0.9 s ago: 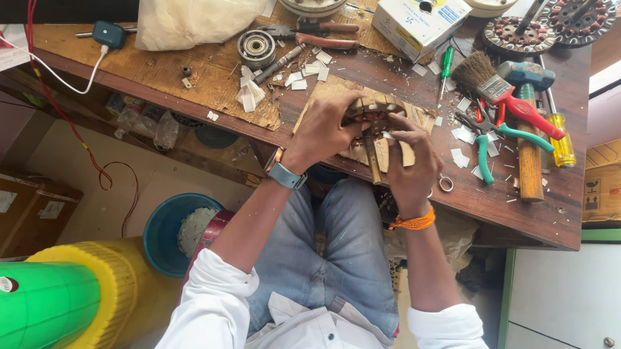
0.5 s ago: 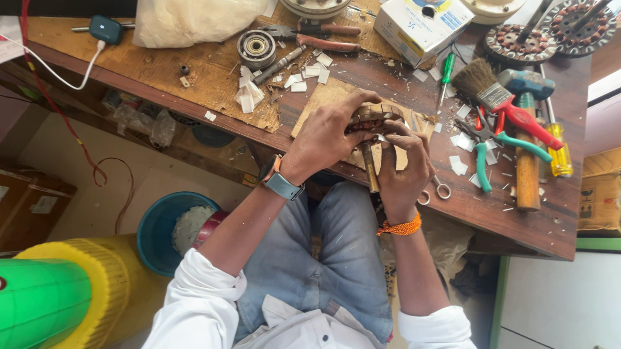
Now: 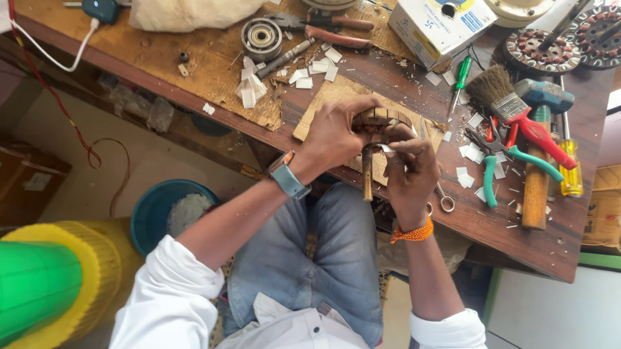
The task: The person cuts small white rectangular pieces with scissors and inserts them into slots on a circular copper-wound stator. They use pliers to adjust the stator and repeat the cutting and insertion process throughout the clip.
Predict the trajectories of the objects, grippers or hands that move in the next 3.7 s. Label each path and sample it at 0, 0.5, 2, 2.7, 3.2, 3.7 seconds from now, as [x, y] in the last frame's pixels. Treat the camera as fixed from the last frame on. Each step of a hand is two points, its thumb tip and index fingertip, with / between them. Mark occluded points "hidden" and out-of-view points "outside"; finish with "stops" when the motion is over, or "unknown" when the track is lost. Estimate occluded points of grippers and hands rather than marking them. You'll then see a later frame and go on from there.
copper-wound stator with metal shaft: [378, 128] [392, 128] [387, 147] [400, 140] [405, 137] [413, 127]
small white insulation piece: [386, 148] [404, 136] [397, 151] [407, 145] hidden hidden
left hand: [378, 135]/[383, 113] [386, 134]/[395, 112] [388, 161]/[399, 139] [398, 154]/[406, 137] [402, 150]/[402, 138] [405, 139]/[405, 128]
right hand: [389, 146]/[396, 144] [412, 137]/[415, 135] [406, 161]/[409, 152] [429, 161]/[413, 143] [425, 159]/[415, 142] [422, 140]/[414, 128]

